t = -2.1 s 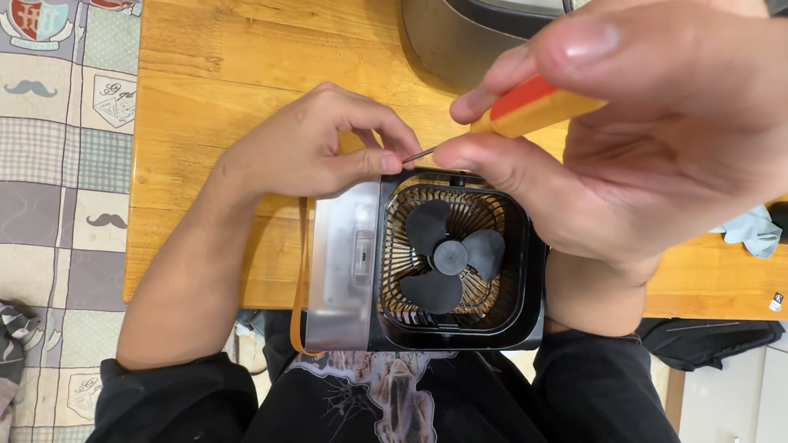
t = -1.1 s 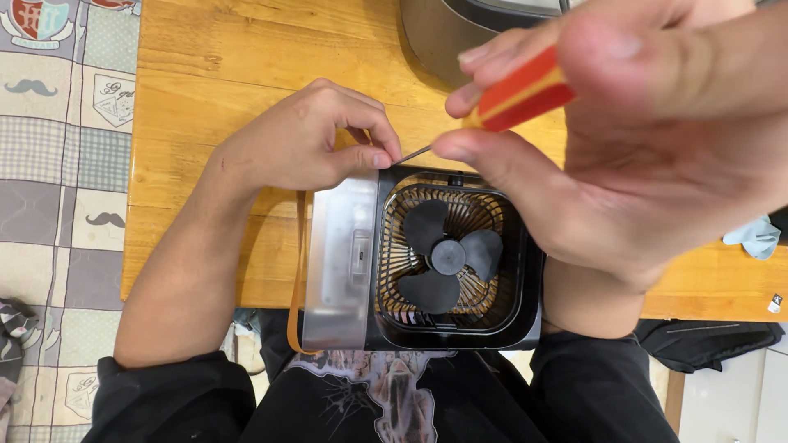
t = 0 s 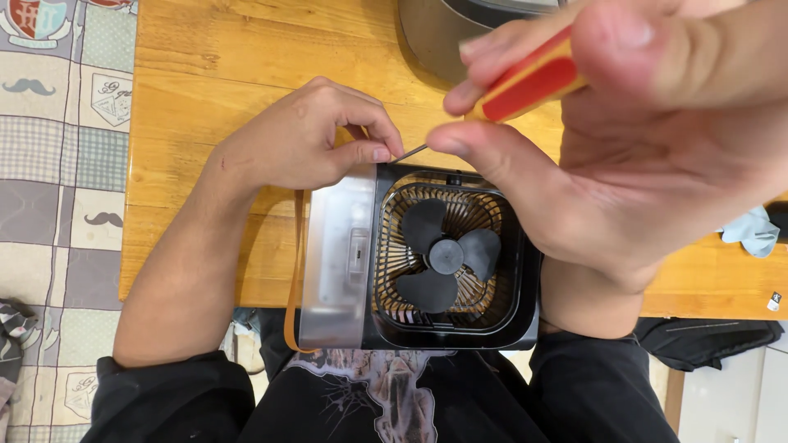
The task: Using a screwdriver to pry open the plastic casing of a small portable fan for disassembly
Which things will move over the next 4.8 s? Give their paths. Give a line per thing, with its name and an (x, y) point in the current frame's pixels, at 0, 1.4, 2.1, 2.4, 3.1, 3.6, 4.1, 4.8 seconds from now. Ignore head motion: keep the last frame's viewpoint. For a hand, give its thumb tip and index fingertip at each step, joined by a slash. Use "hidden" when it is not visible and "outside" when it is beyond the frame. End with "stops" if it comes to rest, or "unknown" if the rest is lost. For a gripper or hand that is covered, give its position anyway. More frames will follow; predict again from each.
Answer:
red and yellow screwdriver: (507, 96) (590, 81) (520, 95) (519, 98) (512, 104) (506, 107) stops
right hand: (478, 73)/(485, 103) (477, 113)/(484, 49) (495, 111)/(489, 45) (484, 119)/(481, 60) (503, 140)/(465, 74) (503, 145)/(470, 66) (496, 129)/(488, 50) (483, 130)/(509, 57)

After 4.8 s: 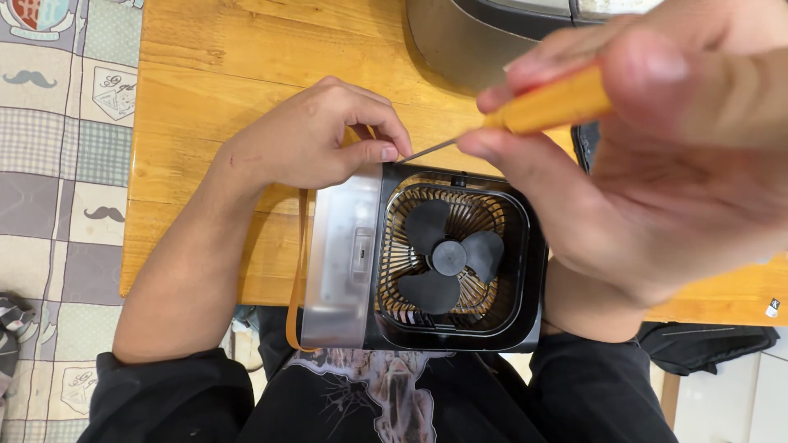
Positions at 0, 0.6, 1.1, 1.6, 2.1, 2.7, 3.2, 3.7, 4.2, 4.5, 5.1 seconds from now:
red and yellow screwdriver: (523, 112) (522, 117) (513, 117) (524, 127) (518, 120) (510, 130) (517, 128) (519, 125) (523, 110) (519, 110) (505, 113)
right hand: (496, 130)/(526, 57) (490, 130)/(555, 67) (451, 112)/(520, 127) (515, 131)/(497, 77) (503, 151)/(460, 93) (496, 142)/(501, 89) (479, 138)/(524, 81) (479, 132)/(535, 75) (471, 124)/(536, 63) (469, 122)/(541, 62) (487, 95)/(520, 72)

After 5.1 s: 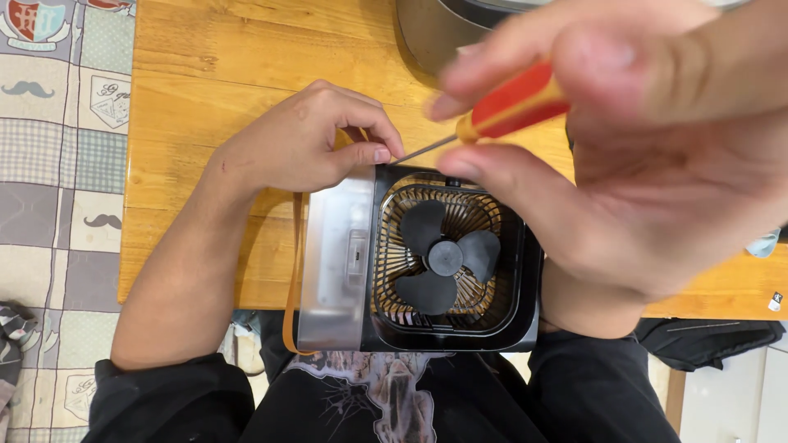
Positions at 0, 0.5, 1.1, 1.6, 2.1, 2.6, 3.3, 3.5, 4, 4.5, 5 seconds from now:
red and yellow screwdriver: (497, 113) (499, 124) (500, 118) (506, 121) (499, 126) (513, 124) (499, 123) (496, 123) (501, 106) (504, 85) (516, 117)
left hand: (391, 155)/(400, 158) (392, 155)/(401, 159) (392, 154)/(401, 158) (391, 155)/(401, 158) (389, 150)/(395, 153) (391, 148)/(388, 155) (390, 149)/(387, 154) (391, 149)/(387, 153) (393, 150)/(391, 155) (423, 174)/(404, 155) (416, 165)/(420, 166)
right hand: (478, 95)/(511, 72) (477, 152)/(479, 68) (460, 151)/(493, 67) (479, 140)/(480, 86) (478, 156)/(482, 131) (449, 151)/(482, 131) (461, 193)/(458, 171) (490, 143)/(474, 99) (498, 160)/(445, 76) (479, 156)/(485, 105) (517, 97)/(533, 54)

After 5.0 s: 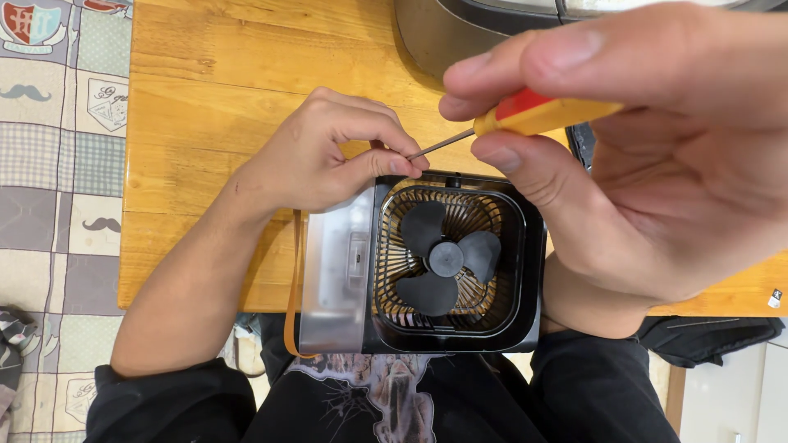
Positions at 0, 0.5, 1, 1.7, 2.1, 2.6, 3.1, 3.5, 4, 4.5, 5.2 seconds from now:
red and yellow screwdriver: (517, 117) (513, 122) (544, 114) (607, 109) (610, 104) (625, 89) (629, 86) (636, 53) (626, 63) (619, 62) (606, 61)
left hand: (418, 166)/(421, 167) (418, 164)/(423, 164) (420, 168)/(425, 163) (421, 170)/(429, 162) (402, 149)/(411, 147) (392, 166)/(412, 153) (394, 162)/(410, 158) (395, 167)/(409, 160) (397, 172)/(412, 156) (391, 161)/(411, 158) (388, 160)/(411, 158)
right hand: (518, 98)/(533, 54) (508, 139)/(492, 70) (509, 122)/(506, 62) (529, 122)/(525, 63) (533, 118)/(530, 60) (548, 102)/(544, 45) (555, 95)/(551, 38) (588, 93)/(584, 36) (564, 95)/(558, 39) (560, 92)/(552, 36) (553, 87)/(545, 35)

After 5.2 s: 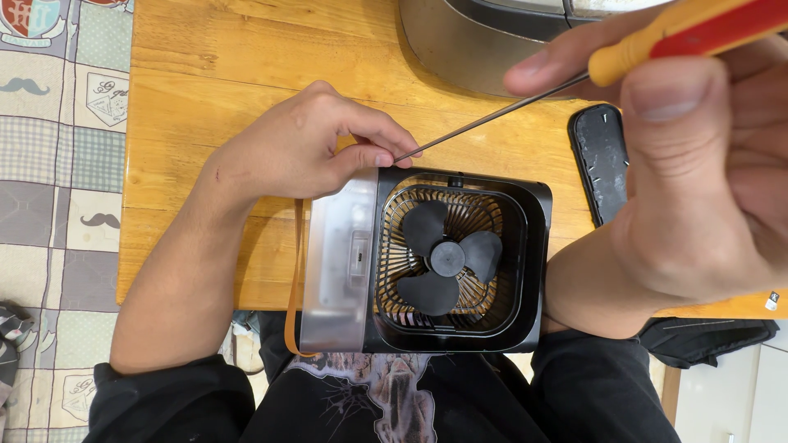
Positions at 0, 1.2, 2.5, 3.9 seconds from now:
red and yellow screwdriver: (618, 59) (608, 56) (599, 56) (513, 102)
right hand: (564, 85)/(556, 32) (552, 83)/(541, 31) (538, 87)/(522, 37) (502, 99)/(484, 50)

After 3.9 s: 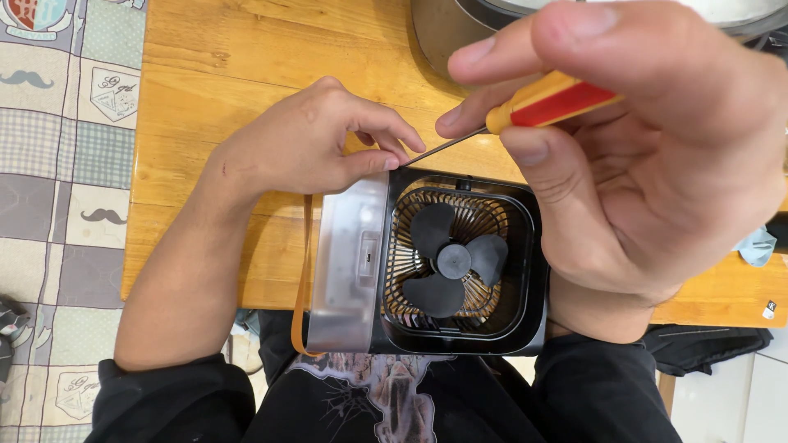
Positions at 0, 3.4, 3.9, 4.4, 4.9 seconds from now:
red and yellow screwdriver: (527, 107) hidden hidden hidden (551, 216)
small black portable fan with translucent tank: (426, 262) (428, 322) (441, 320) (447, 319) (451, 309)
left hand: (397, 161)/(421, 152) (431, 284)/(391, 250) (407, 277)/(423, 223) (415, 272)/(431, 254) (415, 234)/(437, 215)

